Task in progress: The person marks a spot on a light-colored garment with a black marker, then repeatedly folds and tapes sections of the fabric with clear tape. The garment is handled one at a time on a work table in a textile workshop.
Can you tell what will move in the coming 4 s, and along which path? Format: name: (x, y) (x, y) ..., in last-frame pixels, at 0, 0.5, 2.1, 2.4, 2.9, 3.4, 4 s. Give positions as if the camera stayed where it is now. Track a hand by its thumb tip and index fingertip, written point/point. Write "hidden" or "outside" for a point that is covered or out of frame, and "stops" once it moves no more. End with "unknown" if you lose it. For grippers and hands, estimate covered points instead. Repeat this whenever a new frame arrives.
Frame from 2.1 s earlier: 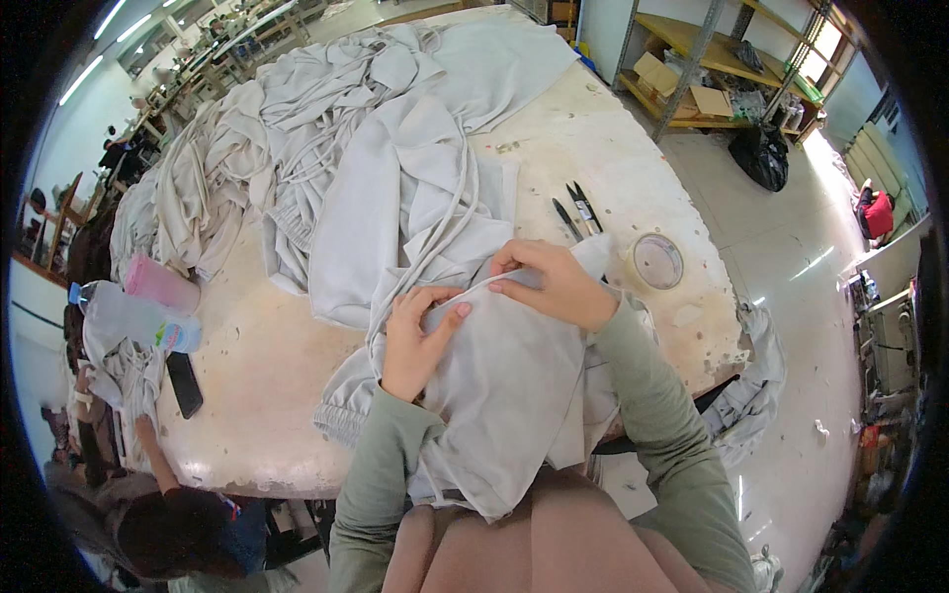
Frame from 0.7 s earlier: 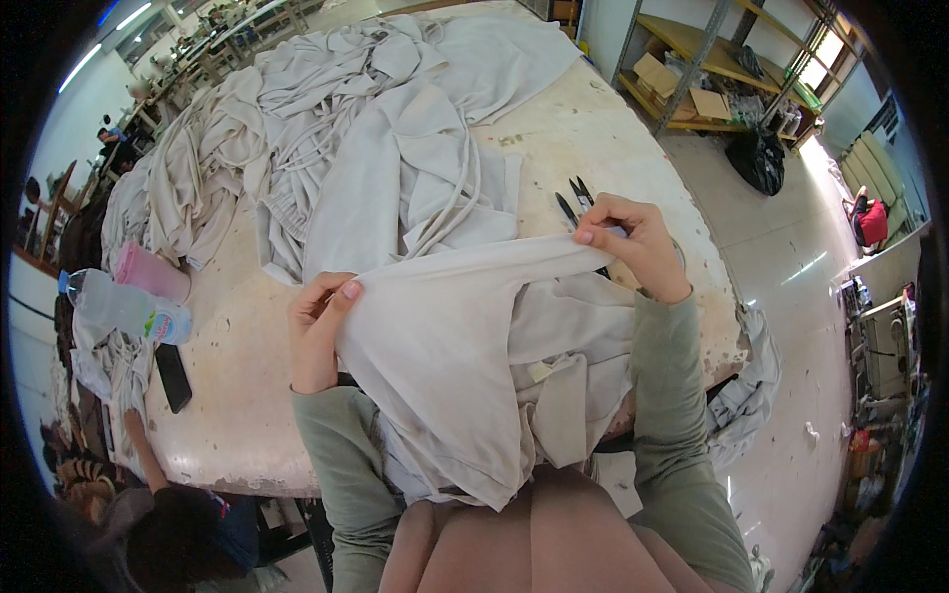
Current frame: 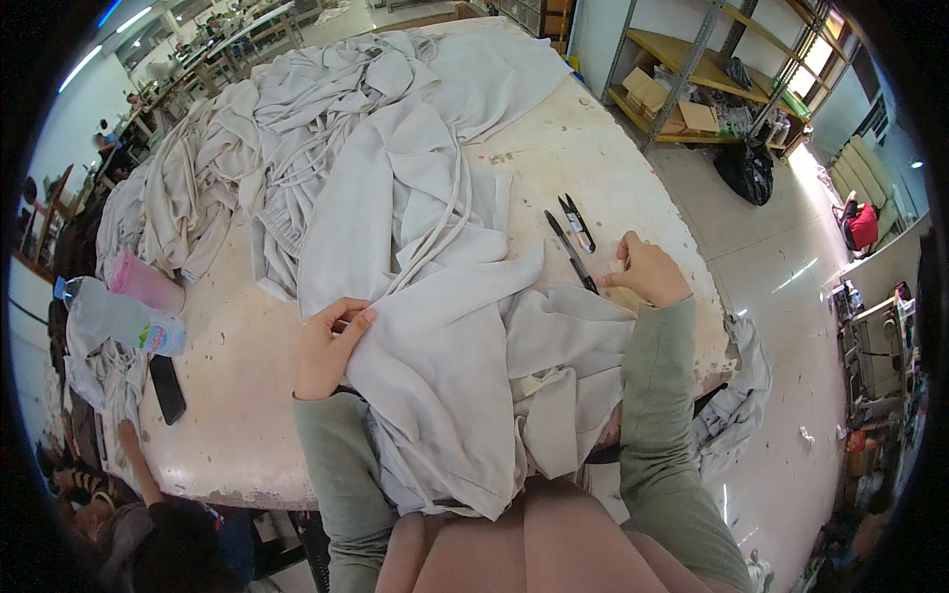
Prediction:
light gray garment with elastic waistband: (467, 378) (450, 399) (450, 399) (450, 399) (458, 392) (469, 406) (465, 401)
roll of masking tape: (629, 291) (517, 285) (477, 391) (509, 361) (600, 231) (608, 226) (608, 226)
small piece of masking tape: hidden hidden hidden (448, 299) (457, 262) (466, 228) (502, 205)
left hand: (370, 312)/(370, 311) (431, 326)/(434, 300) (504, 405)/(517, 400) (509, 393)/(519, 359) (430, 301)/(426, 280) (459, 325)/(447, 287) (448, 323)/(446, 304)
right hand: (610, 272)/(625, 256) (567, 272)/(541, 231) (567, 222)/(569, 215) (495, 313)/(475, 292) (557, 224)/(566, 187) (488, 297)/(474, 228) (510, 295)/(496, 245)

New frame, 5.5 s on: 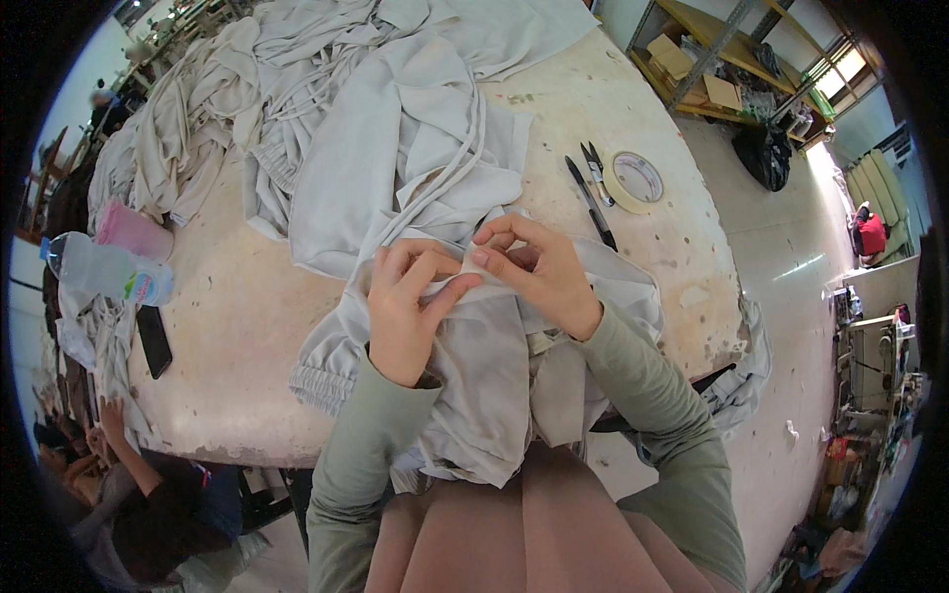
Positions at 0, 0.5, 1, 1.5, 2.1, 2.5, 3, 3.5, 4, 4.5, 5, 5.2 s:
light gray garment with elastic waistband: (477, 356) (470, 340) (476, 343) (462, 333) (458, 346) (457, 331) (448, 309) (439, 341) (436, 338) (416, 338) (414, 333) (419, 318)
left hand: (473, 283)/(455, 272) (388, 241)/(370, 238) (429, 275)/(426, 244) (348, 242)/(350, 226) (413, 287)/(414, 262) (246, 262)/(237, 239) (447, 419)/(437, 390) (394, 404)/(390, 388) (306, 392)/(309, 386) (345, 381)/(337, 370) (419, 321)/(416, 309) (433, 297)/(430, 285)
right hand: (483, 258)/(479, 242) (525, 232)/(525, 223) (564, 182)/(556, 174) (568, 176)/(549, 162) (511, 259)/(518, 253) (552, 243)/(546, 203) (604, 193)/(601, 162) (515, 263)/(518, 251) (538, 274)/(538, 257) (506, 272)/(506, 259) (450, 309)/(448, 296) (474, 281)/(469, 272)

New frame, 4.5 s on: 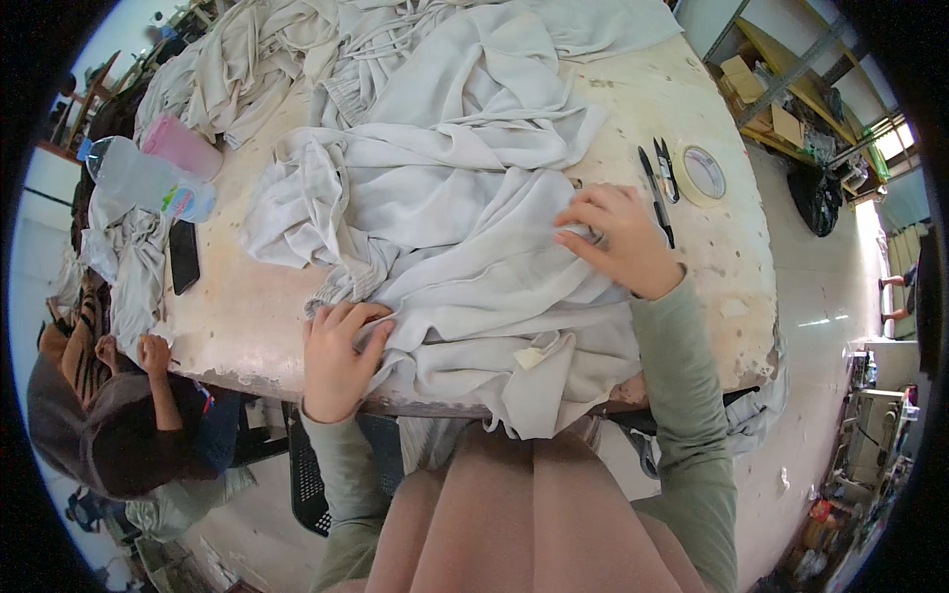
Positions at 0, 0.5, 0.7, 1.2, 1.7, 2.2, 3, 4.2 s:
light gray garment with elastic waistband: (467, 289) (468, 283) (479, 270) (482, 286) (486, 287) (490, 287) (438, 268) (491, 294)
left hand: (382, 322)/(376, 309) (472, 274)/(470, 262) (493, 252)/(490, 240) (499, 272)/(499, 261) (505, 274)/(498, 268) (484, 265)/(480, 258) (449, 394)/(454, 351) (546, 204)/(555, 194)
right hand: (566, 243)/(568, 230) (506, 267)/(506, 254) (536, 244)/(533, 233) (511, 264)/(514, 248) (519, 245)/(518, 249) (515, 273)/(523, 260) (576, 256)/(569, 235) (563, 243)/(555, 228)

